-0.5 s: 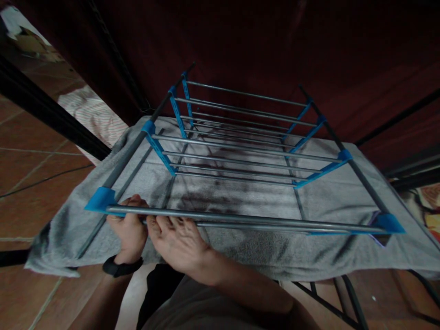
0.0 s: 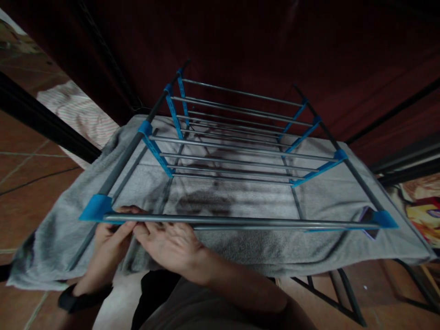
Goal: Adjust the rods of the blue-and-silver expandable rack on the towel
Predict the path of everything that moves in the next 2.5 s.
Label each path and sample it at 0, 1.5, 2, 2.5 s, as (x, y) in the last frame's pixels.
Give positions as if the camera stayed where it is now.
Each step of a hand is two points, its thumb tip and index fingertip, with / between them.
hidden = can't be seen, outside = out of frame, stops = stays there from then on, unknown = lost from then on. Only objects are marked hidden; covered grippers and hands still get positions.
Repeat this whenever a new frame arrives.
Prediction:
right hand: (142, 233)/(135, 225) (150, 229)/(137, 216) (150, 229)/(142, 219) (148, 228)/(141, 223)

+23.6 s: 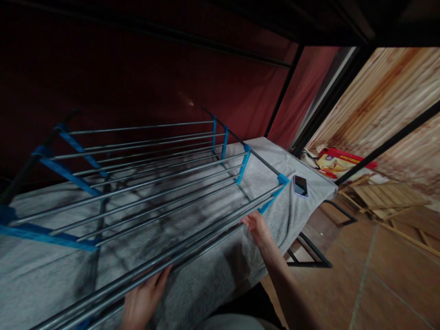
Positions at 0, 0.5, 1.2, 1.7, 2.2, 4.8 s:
silver metal rod: (192, 240) (194, 239) (194, 235) (194, 239) (196, 239) (199, 233)
left hand: (148, 279)/(173, 262) (159, 268)/(170, 250) (139, 276)/(146, 259) (132, 282)/(140, 269) (135, 287)/(143, 275) unknown
right hand: (247, 213)/(248, 211) (248, 209)/(250, 208) (250, 203)/(251, 200) (253, 201)/(253, 199) (254, 201)/(255, 201) (254, 202)/(256, 202)

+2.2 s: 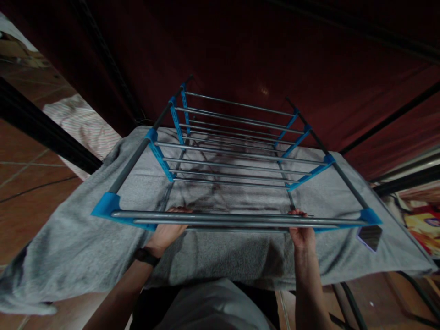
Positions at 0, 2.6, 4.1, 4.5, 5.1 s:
right hand: (303, 214)/(303, 215) (303, 216)/(304, 216) (289, 209)/(293, 209) stops

